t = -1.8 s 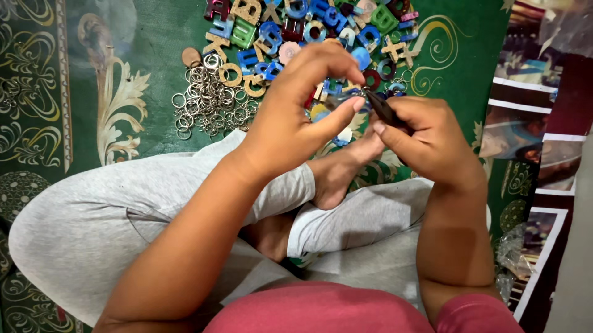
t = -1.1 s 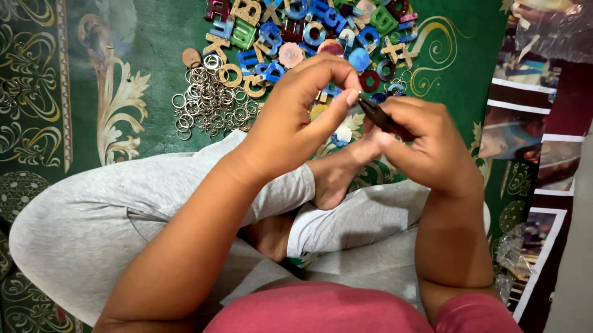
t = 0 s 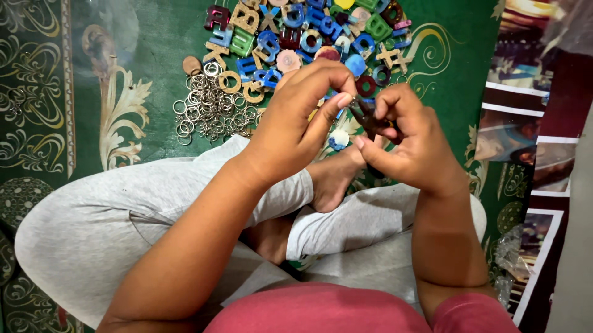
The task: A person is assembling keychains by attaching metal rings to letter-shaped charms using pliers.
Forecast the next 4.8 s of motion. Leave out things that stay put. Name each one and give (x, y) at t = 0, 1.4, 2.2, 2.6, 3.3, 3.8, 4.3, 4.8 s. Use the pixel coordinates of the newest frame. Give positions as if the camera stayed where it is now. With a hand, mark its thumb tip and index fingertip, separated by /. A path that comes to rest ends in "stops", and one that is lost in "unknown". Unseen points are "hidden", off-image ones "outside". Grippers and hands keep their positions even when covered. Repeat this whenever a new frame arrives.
black pliers: (369, 122) (351, 111) (354, 124) (353, 122) (351, 115) (351, 115) (368, 112) (364, 96)
small blue charm with ring: (339, 111) (335, 108) (335, 104) (336, 107) (337, 111) (339, 111) (332, 87) (336, 89)
left hand: (345, 97)/(346, 102) (339, 95)/(343, 94) (340, 94)/(345, 98) (341, 100)/(346, 102) (335, 98)/(343, 97) (340, 95)/(345, 96) (333, 90)/(333, 73) (338, 87)/(340, 65)
right hand: (357, 140)/(380, 119) (348, 135)/(364, 109) (360, 136)/(361, 109) (349, 137)/(362, 115) (344, 133)/(357, 106) (344, 131)/(351, 108) (384, 95)/(367, 79) (339, 102)/(345, 94)

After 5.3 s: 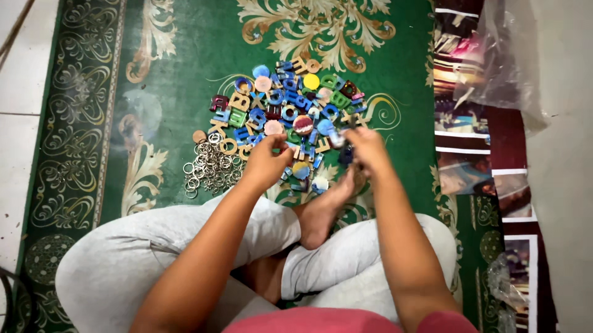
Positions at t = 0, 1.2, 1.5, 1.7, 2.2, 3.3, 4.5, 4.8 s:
black pliers: (347, 153) (346, 156) (343, 152) (349, 139) (343, 41) (258, 166) (304, 97) (295, 102)
tan letter charm: hidden hidden hidden hidden (264, 73) (234, 114) hidden hidden
left hand: (293, 152)/(287, 139) (266, 165)/(262, 156) (258, 146)/(255, 145) (266, 120)/(259, 121) (255, 70)/(260, 70) (229, 97)/(231, 104) (276, 133)/(284, 124) (276, 133)/(279, 134)
right hand: (341, 134)/(344, 138) (343, 143)/(338, 133) (336, 138)/(331, 129) (341, 122)/(335, 110) (337, 18)/(318, 25) (266, 169)/(269, 168) (275, 113)/(304, 107) (266, 115)/(298, 110)

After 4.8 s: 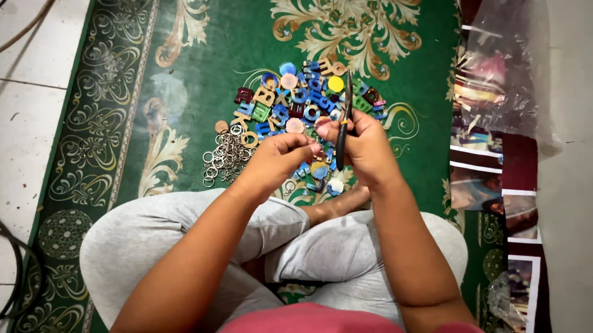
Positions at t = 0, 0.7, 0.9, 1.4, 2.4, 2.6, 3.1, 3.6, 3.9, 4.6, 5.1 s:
black pliers: (345, 120) (340, 130) (338, 128) (349, 128) (347, 129) (343, 134) (351, 134) (346, 132) (343, 147) (325, 156) (324, 157)
tan letter charm: hidden hidden hidden hidden (286, 154) (285, 152) (282, 148) (276, 148) (265, 137) hidden hidden
metal key ring with chain: (319, 142) (309, 136) (309, 138) (312, 132) (316, 140) (312, 141) (310, 136) (304, 137) (289, 123) (295, 131) (295, 133)
left hand: (317, 146)/(319, 147) (303, 131)/(306, 138) (305, 133)/(308, 137) (304, 135)/(308, 138) (311, 142)/(317, 139) (308, 146)/(309, 142) (308, 144)/(307, 134) (304, 135)/(303, 133) (284, 126)/(289, 122) (293, 128)/(295, 124) (292, 134)/(299, 131)
right hand: (314, 129)/(346, 128) (307, 139)/(341, 137) (309, 140)/(342, 136) (320, 136)/(349, 134) (320, 145)/(342, 138) (316, 147)/(333, 142) (311, 138)/(330, 141) (316, 135)/(335, 138) (360, 162)/(339, 142) (327, 175)/(325, 167) (326, 176)/(323, 171)

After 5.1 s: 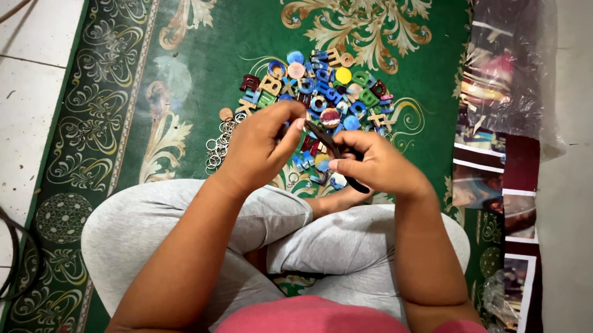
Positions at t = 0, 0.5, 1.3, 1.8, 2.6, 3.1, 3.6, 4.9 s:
black pliers: (332, 148) (330, 149) (323, 150) (322, 151) (328, 151) (323, 163) (327, 162) (326, 150)
tan letter charm: hidden hidden hidden hidden (278, 127) (291, 128) (291, 131) (298, 138)
left hand: (301, 122)/(308, 119) (300, 123)/(310, 139) (297, 129)/(286, 146) (295, 130)/(287, 151) (274, 120)/(292, 112) (284, 120)/(301, 106) (285, 121)/(304, 110) (302, 116)/(302, 116)
right hand: (333, 167)/(329, 162) (327, 165)/(325, 164) (323, 169)/(323, 172) (323, 169)/(323, 170) (328, 170)/(327, 173) (325, 182)/(326, 184) (327, 181)/(329, 184) (331, 163)/(327, 150)

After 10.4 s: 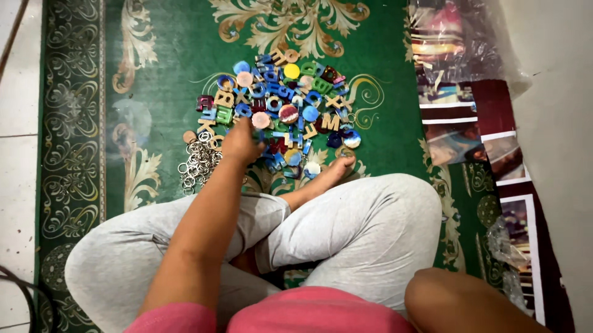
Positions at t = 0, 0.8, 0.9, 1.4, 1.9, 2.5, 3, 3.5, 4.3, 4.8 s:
black pliers: hidden (244, 147) (231, 151) (243, 152) (305, 89) (310, 97) (300, 98) (296, 94) (287, 116) (290, 117)
blue and clear letter O charm: hidden (184, 97) (188, 96) (208, 91) (227, 104) (256, 125) (250, 127) (247, 124) (241, 123) (242, 123)
metal key ring with chain: hidden hidden hidden hidden (277, 102) (290, 118) (281, 119) (274, 118) (260, 121) (263, 121)
left hand: (264, 146)/(252, 131) (174, 80)/(199, 82) (178, 83)/(204, 82) (188, 85)/(222, 72) (227, 96)/(236, 88) (269, 126)/(272, 112) (272, 130)/(264, 114) (266, 129)/(263, 119) (259, 125)/(254, 117) (263, 126)/(255, 116)

